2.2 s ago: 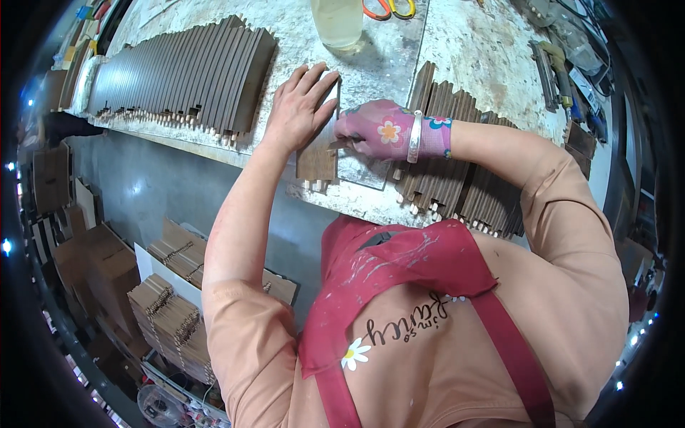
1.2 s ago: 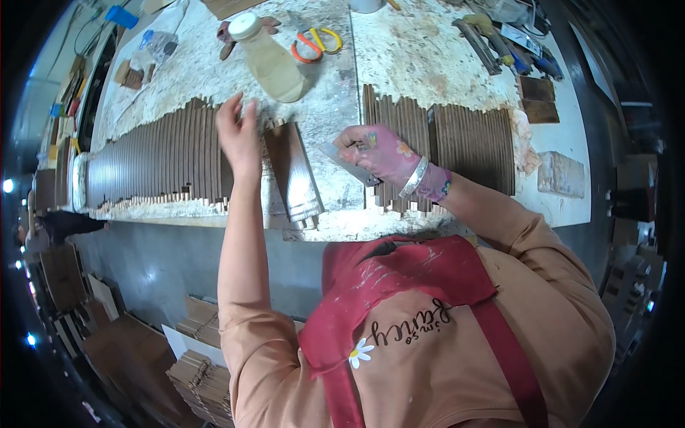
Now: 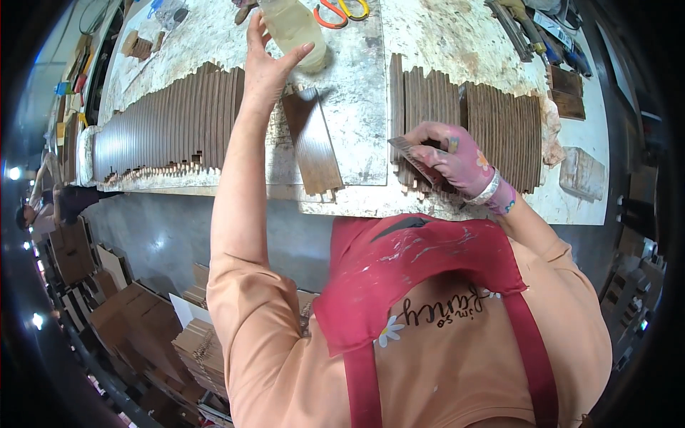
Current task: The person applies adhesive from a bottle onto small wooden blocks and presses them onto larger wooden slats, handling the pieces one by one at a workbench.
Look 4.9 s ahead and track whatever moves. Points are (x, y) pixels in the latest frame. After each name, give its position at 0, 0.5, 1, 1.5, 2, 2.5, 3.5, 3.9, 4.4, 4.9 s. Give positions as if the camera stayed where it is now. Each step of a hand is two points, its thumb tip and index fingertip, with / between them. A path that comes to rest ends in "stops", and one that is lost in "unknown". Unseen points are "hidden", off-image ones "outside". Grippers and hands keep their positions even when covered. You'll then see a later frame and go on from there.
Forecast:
brown wooden slat with dowels: (312, 141) (312, 141) (312, 141) (312, 141) (312, 141) (312, 141) (307, 142) (306, 147) (302, 149) (300, 150)
clear plastic bottle with white cap: (292, 27) (247, 64) (267, 225) (277, 216) (273, 220) (212, 57) (301, 32) stops
flat metal scraper blade: (415, 160) (431, 145) (359, 158) (347, 158) (343, 153) (377, 137) hidden hidden hidden hidden
left hand: (311, 49)/(255, 16) (287, 88)/(242, 62) (275, 246)/(247, 220) (268, 240)/(250, 211) (268, 244)/(244, 211) (244, 71)/(205, 55) (314, 110)/(304, 87) (318, 108)/(308, 85) (320, 101)/(315, 79) (320, 100)/(315, 78)
right hand: (412, 152)/(405, 149) (430, 141)/(422, 132) (364, 159)/(366, 153) (351, 161)/(351, 153) (350, 156)/(349, 149) (370, 126)/(366, 121) (342, 171)/(337, 166) (346, 174)/(341, 168) (338, 168)/(326, 166) (342, 169)/(331, 171)

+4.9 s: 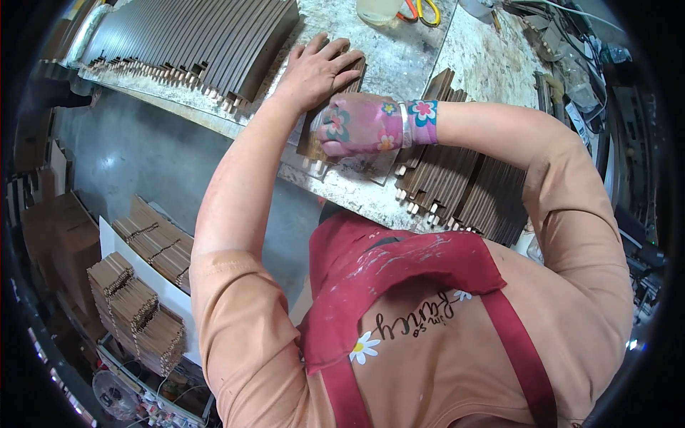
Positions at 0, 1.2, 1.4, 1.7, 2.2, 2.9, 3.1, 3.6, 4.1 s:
brown wooden slat with dowels: (323, 108) (329, 105) (327, 104) (328, 104) (330, 112) (336, 106) (338, 104) (338, 108) (339, 112)
right hand: (344, 151)/(332, 148) (342, 147)/(337, 140) (341, 146)/(333, 141) (342, 146)/(335, 140) (356, 127)/(350, 118) (341, 148)/(341, 141) (340, 148)/(342, 142) (333, 158)/(333, 152) (337, 170)/(335, 161)

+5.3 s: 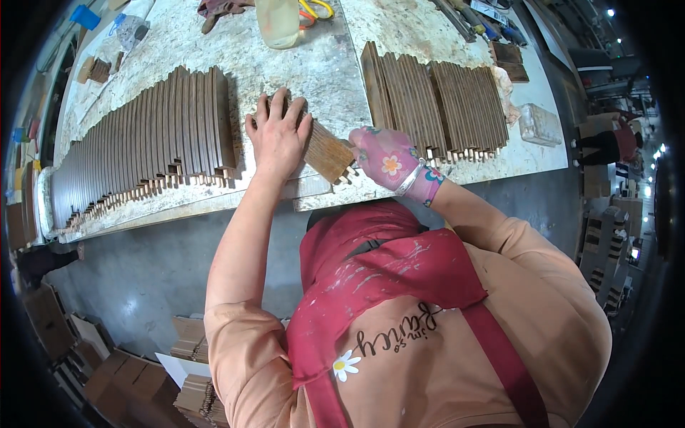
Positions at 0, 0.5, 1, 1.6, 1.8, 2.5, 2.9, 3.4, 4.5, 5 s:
flat metal scraper blade: (353, 151) (352, 147) (349, 145) hidden hidden hidden hidden hidden (325, 171) (324, 177)
right hand: (355, 151)/(356, 147) (359, 152)/(359, 145) (356, 152)/(357, 145) (352, 162)/(353, 157) (350, 162)/(349, 157) (340, 166)/(335, 160) (341, 171)/(338, 163) (344, 170)/(334, 164) (336, 168)/(335, 163) (328, 170)/(328, 166)

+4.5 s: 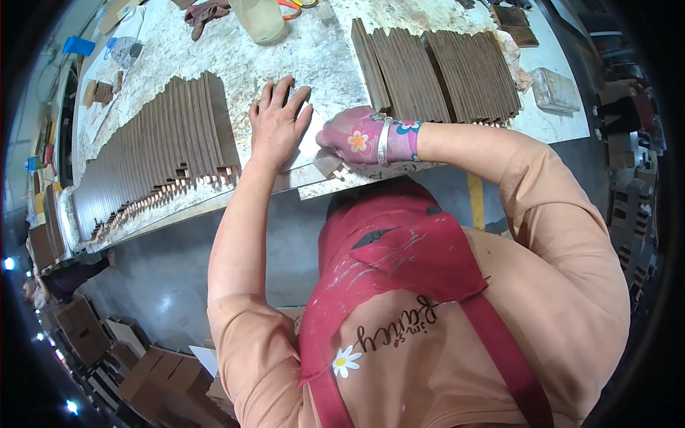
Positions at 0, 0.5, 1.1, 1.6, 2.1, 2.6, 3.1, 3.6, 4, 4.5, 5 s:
flat metal scraper blade: (327, 156) (329, 162) (330, 157) (331, 153) (327, 166) (329, 163) (331, 159) (332, 156) (331, 166) (330, 162) (334, 172)
right hand: (338, 152)/(337, 147) (332, 155)/(332, 150) (344, 162)/(338, 158) (335, 152)/(337, 150) (341, 160)/(339, 157) (333, 157)/(320, 154) (338, 156)/(320, 154) (338, 155)/(326, 149) (337, 157)/(325, 156) (336, 156)/(326, 152) (337, 166)/(337, 162)

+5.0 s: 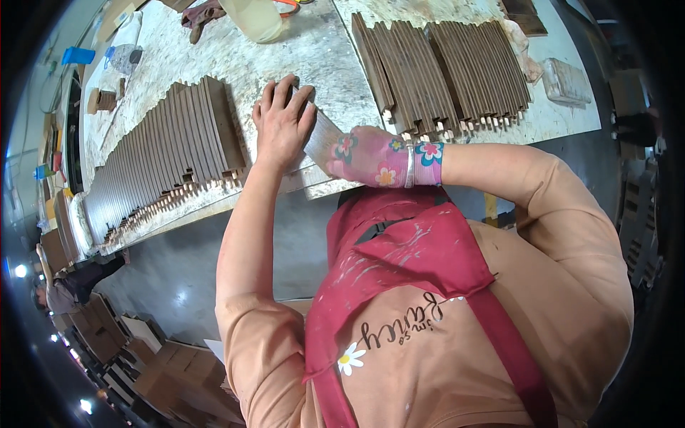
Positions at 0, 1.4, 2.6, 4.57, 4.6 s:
brown wooden slat with dowels: (318, 136) (319, 155) (338, 295) (334, 301) (321, 285)
flat metal scraper blade: (339, 171) (400, 158) (360, 273) (357, 255) (358, 252)
left hand: (311, 110)/(308, 90) (336, 180)/(350, 135) (359, 274)/(300, 301) (326, 285)/(305, 268) (326, 283)/(298, 271)
right hand: (343, 165)/(342, 161) (405, 155)/(403, 148) (374, 273)/(361, 265) (345, 257)/(348, 246) (346, 254)/(348, 243)

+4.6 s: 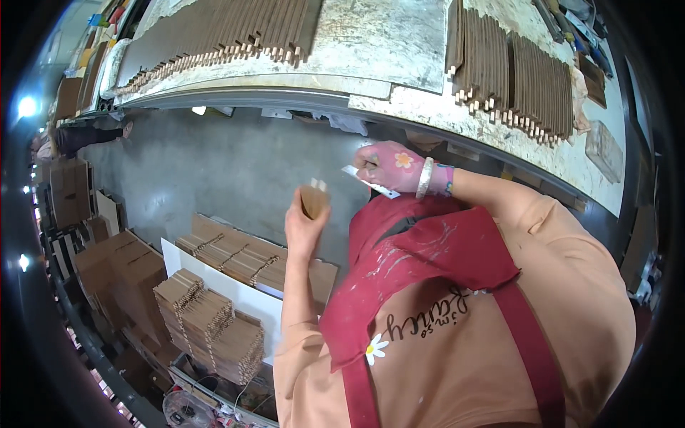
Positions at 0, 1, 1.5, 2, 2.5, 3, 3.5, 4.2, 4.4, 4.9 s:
brown wooden slat with dowels: (312, 205) (373, 77) (379, 39) (377, 40) (380, 39) (378, 39) (372, 43) (378, 39) stops
flat metal scraper blade: (370, 182) (503, 136) (479, 55) (398, 25) (407, 12) outside outside hidden hidden hidden
left hand: (320, 205)/(298, 183) (402, 71)/(344, 23) (395, 59)/(369, 10) (379, 60)/(367, 15) (377, 60)/(365, 13) (399, 57)/(377, 10) (395, 36)/(369, 15) (389, 60)/(378, 12) stops
right hand: (359, 176)/(364, 170) (496, 122)/(490, 123) (478, 43)/(470, 47) (418, 28)/(410, 24) (418, 39)/(419, 35) outside outside (417, 35)/(411, 32) stops

